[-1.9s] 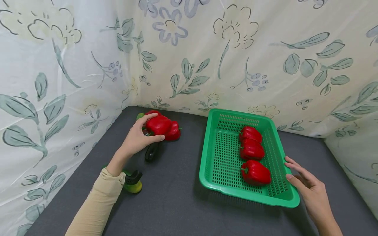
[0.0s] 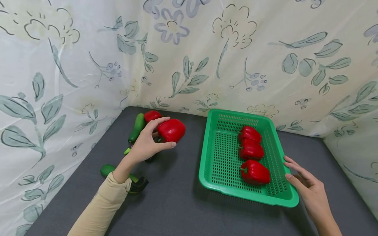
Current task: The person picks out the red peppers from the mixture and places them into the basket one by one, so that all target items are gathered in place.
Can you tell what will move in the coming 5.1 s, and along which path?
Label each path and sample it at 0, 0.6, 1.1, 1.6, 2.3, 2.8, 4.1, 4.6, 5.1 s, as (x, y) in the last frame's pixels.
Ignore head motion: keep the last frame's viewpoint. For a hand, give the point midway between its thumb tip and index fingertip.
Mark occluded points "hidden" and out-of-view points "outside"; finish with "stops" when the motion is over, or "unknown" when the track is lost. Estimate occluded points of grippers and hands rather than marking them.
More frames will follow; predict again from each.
red bell pepper: (171, 130) (174, 131) (183, 132) (192, 132) (208, 134) (216, 127) (229, 134) (226, 129) (226, 132)
left hand: (173, 131) (175, 131) (184, 132) (193, 133) (207, 132) (216, 127) (229, 134) (226, 128) (227, 129)

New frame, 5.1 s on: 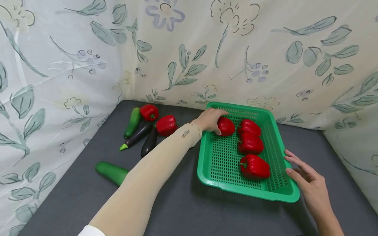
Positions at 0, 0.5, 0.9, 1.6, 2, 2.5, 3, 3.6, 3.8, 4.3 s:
left hand: (226, 124) (227, 122) (227, 123) (229, 118) (205, 102) (175, 113) (174, 122) (174, 126) stops

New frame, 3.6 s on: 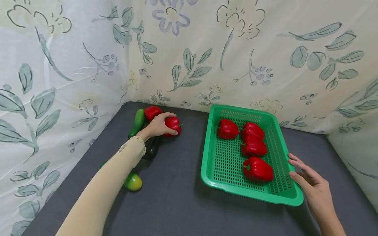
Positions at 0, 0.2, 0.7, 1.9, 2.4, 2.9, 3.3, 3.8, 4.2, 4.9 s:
red bell pepper: (171, 127) (171, 127) (171, 127) (171, 127) (171, 127) (170, 125) (172, 120) (184, 117) (192, 116) (203, 112)
left hand: (178, 124) (177, 124) (176, 124) (176, 124) (176, 124) (172, 120) (173, 115) (184, 112) (193, 111) (206, 108)

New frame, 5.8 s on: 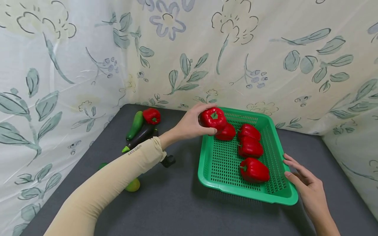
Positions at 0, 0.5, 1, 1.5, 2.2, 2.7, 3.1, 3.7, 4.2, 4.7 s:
red bell pepper: (213, 119) (218, 123) (221, 126) (226, 134) (228, 140) (228, 141) (225, 145) stops
left hand: (218, 117) (222, 121) (225, 125) (227, 132) (228, 139) stops

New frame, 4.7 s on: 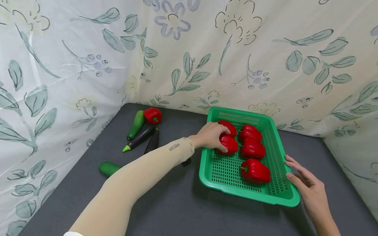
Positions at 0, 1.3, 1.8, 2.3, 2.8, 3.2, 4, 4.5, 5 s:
left hand: (231, 142) (184, 104) (160, 106) (154, 106) (154, 107) (154, 107) (155, 109) stops

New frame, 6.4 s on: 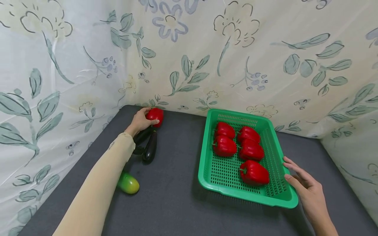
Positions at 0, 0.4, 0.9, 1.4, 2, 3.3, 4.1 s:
red bell pepper: (155, 118) (155, 117) (159, 114) (167, 115) (184, 115) (220, 131) (229, 155)
left hand: (154, 114) (155, 114) (159, 111) (167, 112) (183, 113) (219, 129) (230, 152)

